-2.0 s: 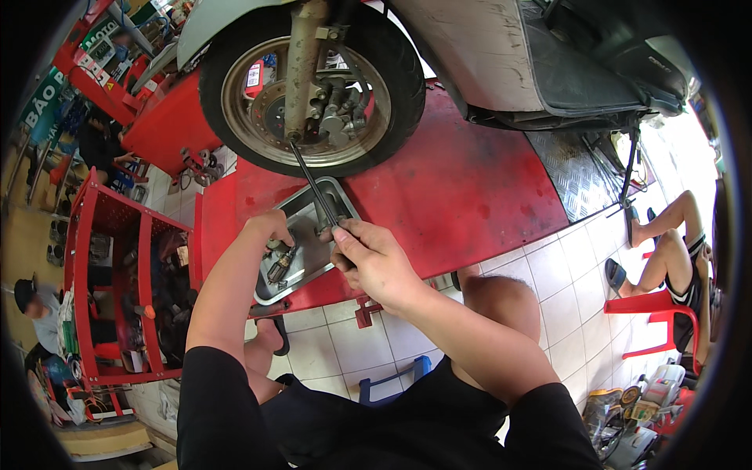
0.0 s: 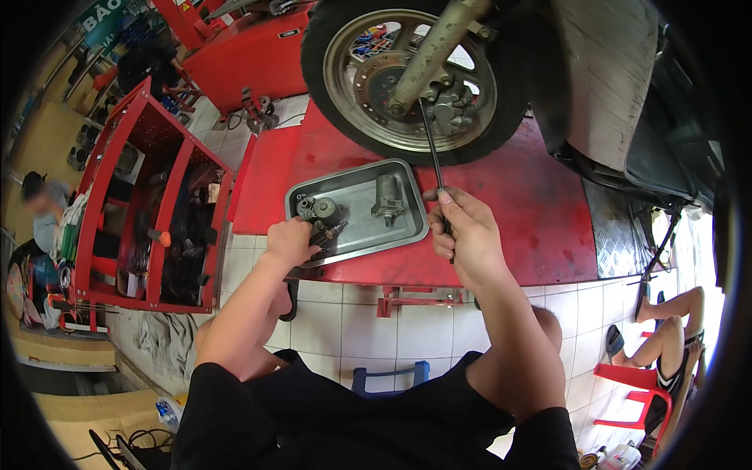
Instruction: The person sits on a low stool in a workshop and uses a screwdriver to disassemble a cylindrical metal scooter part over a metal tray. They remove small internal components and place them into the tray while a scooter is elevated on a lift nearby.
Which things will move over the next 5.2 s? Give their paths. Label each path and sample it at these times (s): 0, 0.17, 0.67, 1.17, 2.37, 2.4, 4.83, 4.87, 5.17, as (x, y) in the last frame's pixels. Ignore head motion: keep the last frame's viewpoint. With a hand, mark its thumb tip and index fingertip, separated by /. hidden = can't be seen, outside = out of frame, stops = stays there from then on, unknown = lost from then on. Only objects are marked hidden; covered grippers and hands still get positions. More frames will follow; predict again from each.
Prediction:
long black screwdriver: (437, 176) (449, 170) (439, 172) (409, 174) (375, 242) (371, 240) hidden hidden (378, 266)
cylindrical metal starter motor: (388, 197) (388, 197) (388, 197) hidden (375, 272) (373, 270) (327, 238) (334, 241) (347, 247)
left hand: (318, 248)/(305, 238) (314, 247)/(303, 234) (370, 199)/(353, 188) (378, 191)/(371, 184) (368, 295)/(384, 261) (367, 294)/(382, 262) (292, 204)/(321, 205) (299, 201)/(329, 204) (296, 205)/(339, 215)
right hand: (445, 194)/(427, 198) (455, 189)/(438, 194) (450, 197)/(431, 203) (421, 207)/(411, 209) (367, 280)/(390, 261) (365, 279)/(387, 263) (361, 253)/(360, 260) (377, 258)/(374, 260) (395, 274)/(396, 275)

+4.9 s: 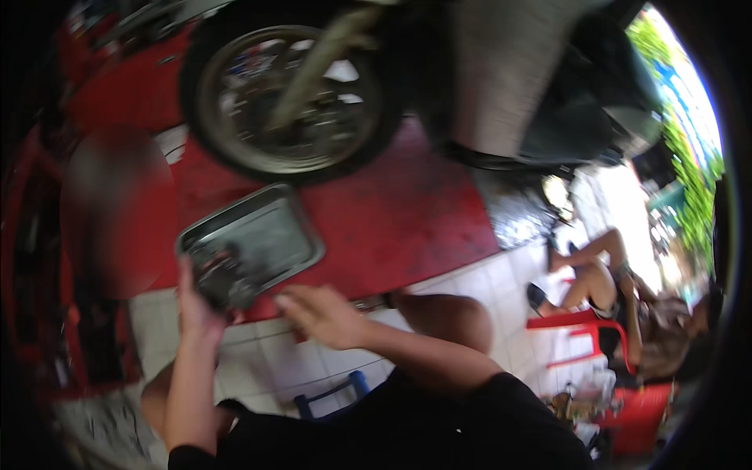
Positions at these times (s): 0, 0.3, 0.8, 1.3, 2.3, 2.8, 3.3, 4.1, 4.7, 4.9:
long black screwdriver: hidden (275, 305) (271, 299) (276, 310) (309, 250) (315, 246) (317, 244) (325, 242) (320, 240) (319, 241)
cylindrical metal starter motor: (226, 286) (234, 292) (230, 291) (234, 291) (265, 252) (271, 247) (271, 245) (277, 248) (271, 247) (270, 245)
left hand: (181, 253)/(211, 248) (179, 260)/(223, 259) (175, 261)/(222, 257) (180, 268)/(222, 256) (214, 213)/(255, 224) (223, 208)/(263, 220) (223, 208)/(260, 218) (247, 223)/(269, 223) (243, 221)/(262, 219) (242, 220)/(260, 219)
right hand: (270, 300)/(269, 299) (294, 309)/(296, 309) (295, 306)/(301, 303) (292, 319)/(297, 327) (319, 256)/(329, 250) (329, 253)/(339, 251) (329, 254)/(336, 250) (326, 249)/(332, 240) stops

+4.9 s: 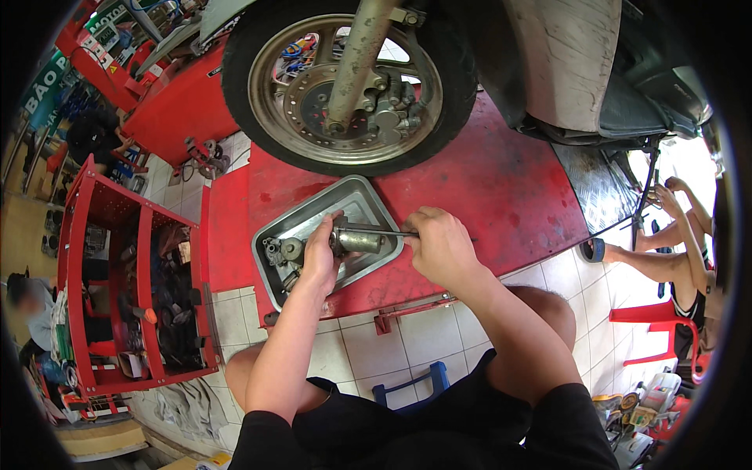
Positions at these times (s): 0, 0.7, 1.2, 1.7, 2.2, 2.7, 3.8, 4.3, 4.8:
long black screwdriver: (405, 234) (408, 240) (409, 233) (382, 239) (372, 233) (370, 235) (372, 237) (370, 243) (391, 214)
cylindrical metal starter motor: (356, 239) (359, 239) (355, 239) (363, 248) (355, 249) (354, 251) (369, 254) (364, 252) (350, 251)
left hand: (325, 215)/(344, 212) (327, 215)/(347, 214) (323, 215)/(343, 215) (349, 228)/(367, 221) (335, 227)/(354, 225) (332, 231)/(349, 226) (343, 231)/(360, 222) (340, 234)/(358, 223) (311, 228)/(336, 226)
right hand: (411, 240)/(415, 232) (406, 243)/(416, 233) (406, 238)/(412, 232) (379, 251)/(379, 238) (362, 251)/(367, 234) (362, 257)/(360, 233) (371, 254)/(373, 244) (365, 253)/(370, 239) (375, 231)/(383, 223)

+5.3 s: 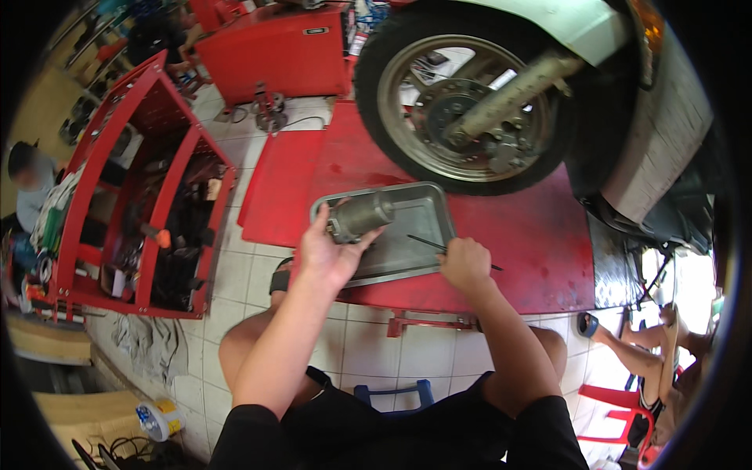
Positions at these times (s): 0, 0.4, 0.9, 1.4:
long black screwdriver: (452, 251) (466, 218) (452, 269) (506, 264)
cylindrical metal starter motor: (360, 216) (371, 221) (369, 230) (379, 240)
left hand: (320, 203)/(348, 198) (326, 204)/(362, 197) (330, 206)/(374, 199) (346, 216)/(386, 208)
right hand: (440, 258)/(451, 257) (454, 226)/(454, 219) (464, 272)/(456, 254) (511, 278)/(487, 274)

